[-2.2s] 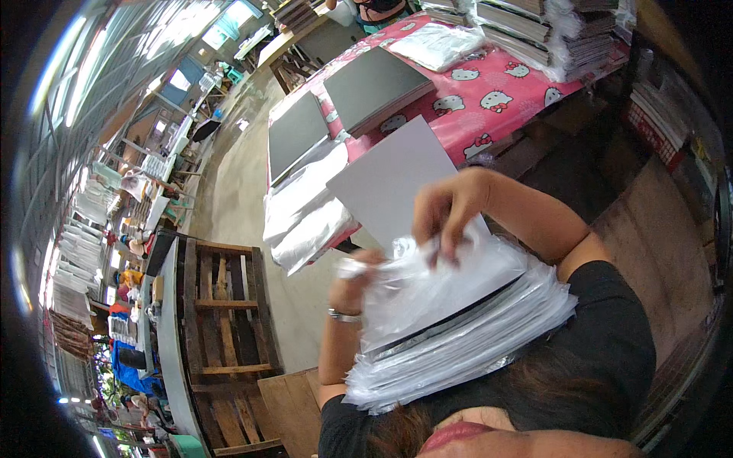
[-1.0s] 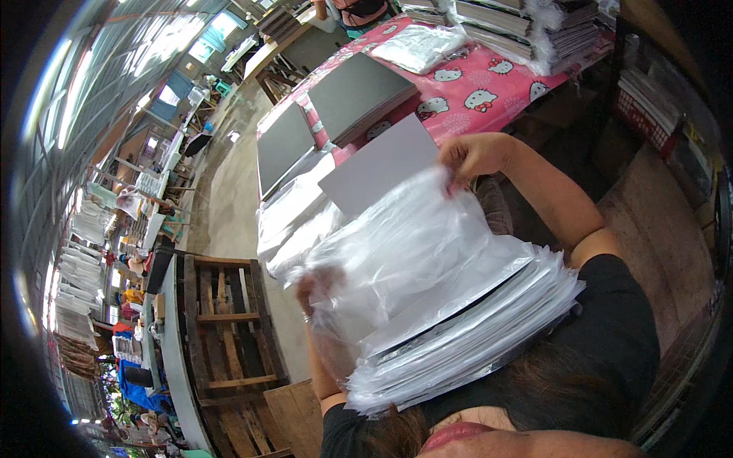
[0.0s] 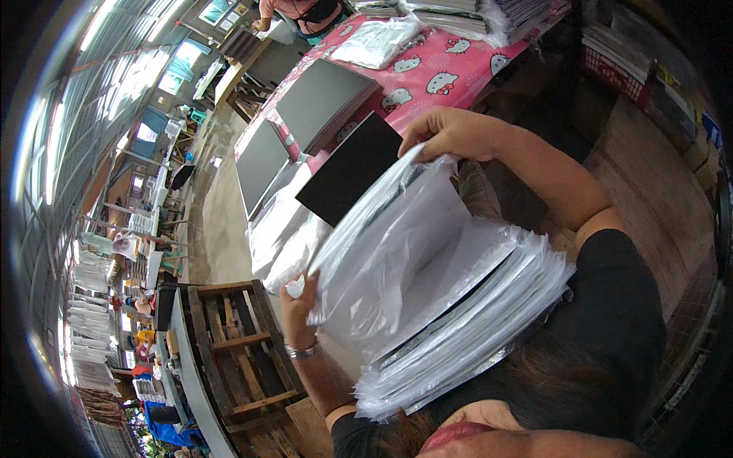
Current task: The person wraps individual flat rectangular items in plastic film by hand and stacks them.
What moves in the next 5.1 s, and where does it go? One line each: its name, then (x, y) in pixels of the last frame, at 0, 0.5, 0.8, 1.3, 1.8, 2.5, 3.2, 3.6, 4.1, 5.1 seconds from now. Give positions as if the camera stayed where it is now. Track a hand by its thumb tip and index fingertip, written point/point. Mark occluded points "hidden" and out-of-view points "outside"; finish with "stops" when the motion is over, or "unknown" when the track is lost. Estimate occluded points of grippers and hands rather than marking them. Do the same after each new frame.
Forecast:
bunch of clear plastic bags: (349, 309) (344, 308) (342, 307) (348, 260) (350, 272) (360, 259) (371, 248) (342, 256) (363, 283) (334, 304)
black and white board: (395, 235) (432, 276) (420, 284) (420, 284) (420, 284) (420, 284) (420, 284) (420, 284) (420, 284) hidden
black and white board: (349, 172) (349, 172) (349, 172) (349, 172) (349, 172) (349, 172) (349, 172) (394, 201) (397, 221) (418, 281)
left hand: (314, 273)/(318, 275) (398, 279)/(396, 275) (309, 282)/(300, 275) (312, 224)/(304, 210) (318, 252)/(318, 235) (307, 292)/(317, 280) (360, 263)/(363, 257) (300, 223)/(302, 220) (318, 251)/(305, 243) (299, 275)/(301, 275)
right hand: (419, 165)/(405, 158) (481, 213)/(479, 215) (382, 195)/(376, 182) (325, 202)/(319, 193) (348, 237)/(348, 237) (389, 174)/(391, 178) (381, 108)/(368, 105) (374, 126)/(350, 111) (408, 147)/(402, 140) (453, 248)/(444, 250)

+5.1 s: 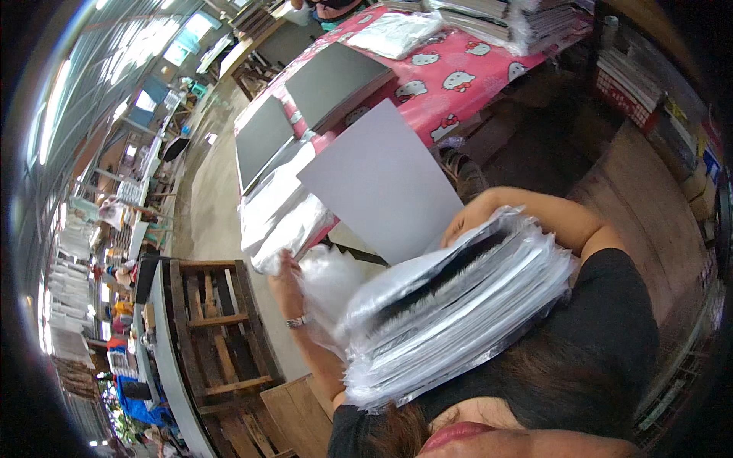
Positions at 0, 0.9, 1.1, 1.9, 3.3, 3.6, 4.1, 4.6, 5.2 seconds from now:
bunch of clear plastic bags: (326, 286) (358, 226) (340, 237) (331, 181) (369, 195) (391, 237) (374, 236) (388, 222) (340, 223)
left hand: (293, 253)/(295, 253) (337, 183)/(326, 168) (319, 175)/(321, 167) (273, 137)/(282, 135) (332, 161)/(321, 154) (338, 214)/(341, 206) (322, 274)/(332, 260) (320, 257)/(334, 244) (291, 204)/(295, 195)
right hand: (453, 241)/(443, 243) (337, 154)/(340, 141) (338, 193)/(326, 154) (346, 114)/(331, 111) (349, 128)/(356, 131) (370, 188)/(368, 197) (411, 162)/(410, 172) (404, 118)/(399, 131) (395, 115)/(379, 98)

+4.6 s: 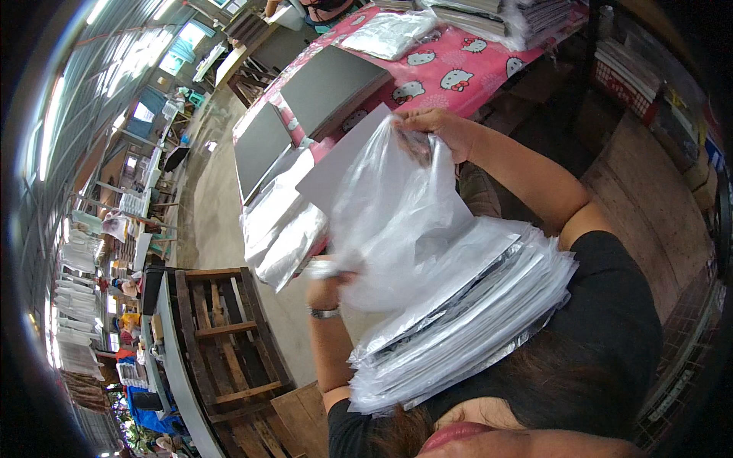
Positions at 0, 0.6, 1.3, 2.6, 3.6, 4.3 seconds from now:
bunch of clear plastic bags: (389, 229) (341, 231) (342, 311) (362, 215) (362, 241) (365, 281)
black and white board: (372, 177) (385, 207) (415, 257) (447, 275) stops
left hand: (323, 267)/(336, 252) (290, 213)/(294, 204) (345, 293)/(346, 292) (326, 201)/(319, 193) (310, 213)/(309, 203) (322, 289)/(327, 282)
right hand: (401, 122)/(397, 135) (392, 118)/(375, 101) (469, 196)/(451, 188) (335, 171)/(331, 165) (338, 198)/(340, 204) (407, 191)/(416, 203)

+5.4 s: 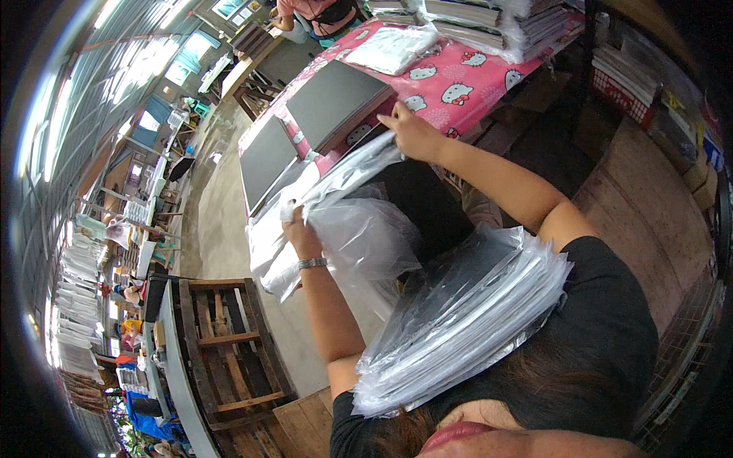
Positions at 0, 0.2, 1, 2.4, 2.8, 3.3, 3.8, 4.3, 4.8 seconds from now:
bunch of clear plastic bags: (361, 246) (362, 253) hidden (379, 236) (384, 262) (366, 262) (354, 249) (354, 259) (355, 313)
black and white board: (412, 200) (406, 207) (424, 266) (438, 282) stops
black and white board: hidden hidden (400, 201) (400, 201) (400, 201) (400, 201) (400, 201) (390, 219) (392, 232)
left hand: (302, 211)/(299, 200) (311, 230)/(309, 210) (381, 293)/(387, 296) (332, 200)/(326, 203) (326, 267)/(343, 258) (288, 282)/(301, 263) (278, 243)/(290, 227) (305, 224)/(302, 215) (334, 266)/(341, 263)
right hand: (400, 130)/(382, 114) (405, 143)/(388, 129) (486, 221)/(480, 223) (329, 163)/(335, 170) (395, 172)/(397, 194) (410, 191)/(405, 195) (393, 138)/(368, 125) (404, 148)/(385, 131) (439, 170)/(426, 167)

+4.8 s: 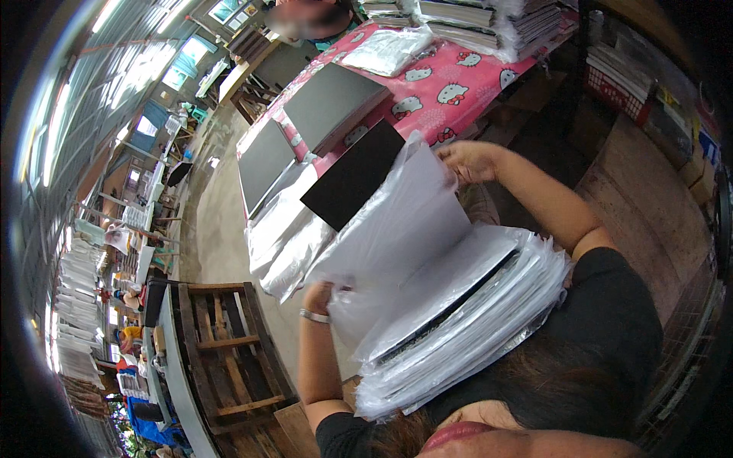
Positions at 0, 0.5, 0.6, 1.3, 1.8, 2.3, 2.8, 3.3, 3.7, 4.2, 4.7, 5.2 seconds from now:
bunch of clear plastic bags: (357, 311) (368, 296) (367, 297) (323, 297) (367, 224) (375, 218) (379, 227) (371, 281) (378, 251) (372, 242) (380, 252) (361, 315)
black and white board: (395, 229) (394, 220) (391, 218) (429, 293) (439, 274) stops
black and white board: (353, 174) (353, 174) (353, 174) (353, 174) (353, 174) (353, 174) (353, 174) (353, 174) (353, 174) (353, 174) (398, 193) (402, 230)
left hand: (338, 265)/(344, 261) (336, 261)/(342, 252) (341, 265)/(347, 258) (288, 281)/(288, 278) (335, 195)/(325, 182) (339, 188)/(330, 185) (322, 196)/(331, 186) (311, 272)/(325, 270) (321, 271)/(337, 269) (304, 246)/(317, 235) (320, 225)/(316, 220) (328, 258)/(336, 262)
right hand: (441, 169)/(428, 167) (437, 161)/(436, 164) (439, 177)/(436, 179) (462, 254)/(455, 255) (346, 190)/(351, 184) (347, 168)/(349, 164) (337, 181)/(343, 184) (426, 204)/(418, 208) (418, 159)/(415, 163) (412, 111)/(388, 105) (400, 145)/(395, 125) (449, 176)/(435, 169)

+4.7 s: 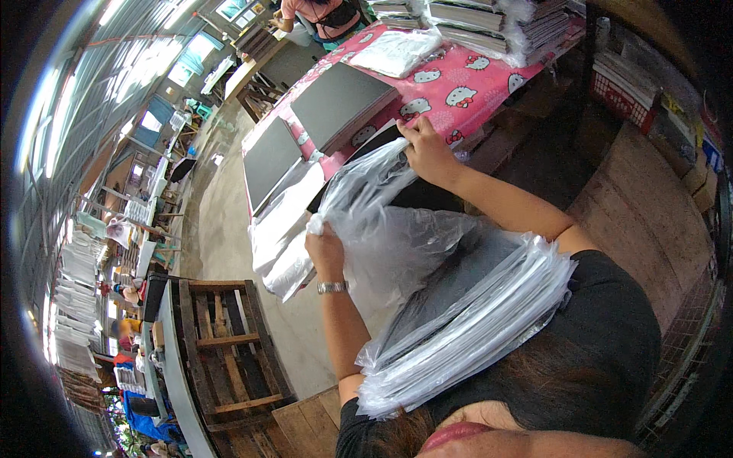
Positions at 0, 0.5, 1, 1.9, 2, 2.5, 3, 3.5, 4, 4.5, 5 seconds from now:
bunch of clear plastic bags: (384, 252) (363, 316) (361, 320) (381, 244) (371, 255) (375, 246) (375, 245) (364, 260) (361, 284) (390, 236) (350, 246)
black and white board: (407, 192) (413, 229) (447, 274) stops
left hand: (323, 224)/(319, 219) (331, 258)/(339, 261) (349, 282)/(357, 285) (345, 202)/(342, 195) (343, 206)/(338, 195) (349, 206)/(337, 193) (353, 211)/(338, 189) (328, 219)/(331, 210) (296, 283)/(311, 270) (337, 272)/(347, 257) (293, 238)/(302, 229)
right hand: (406, 144)/(401, 124) (456, 176)/(441, 169) (469, 208)/(472, 208) (366, 198)/(362, 187) (361, 193)/(361, 190) (348, 188)/(344, 184) (339, 160)/(338, 166) (342, 200)/(346, 205) (407, 188)/(405, 195) (403, 130)/(386, 130) (411, 144)/(386, 134)

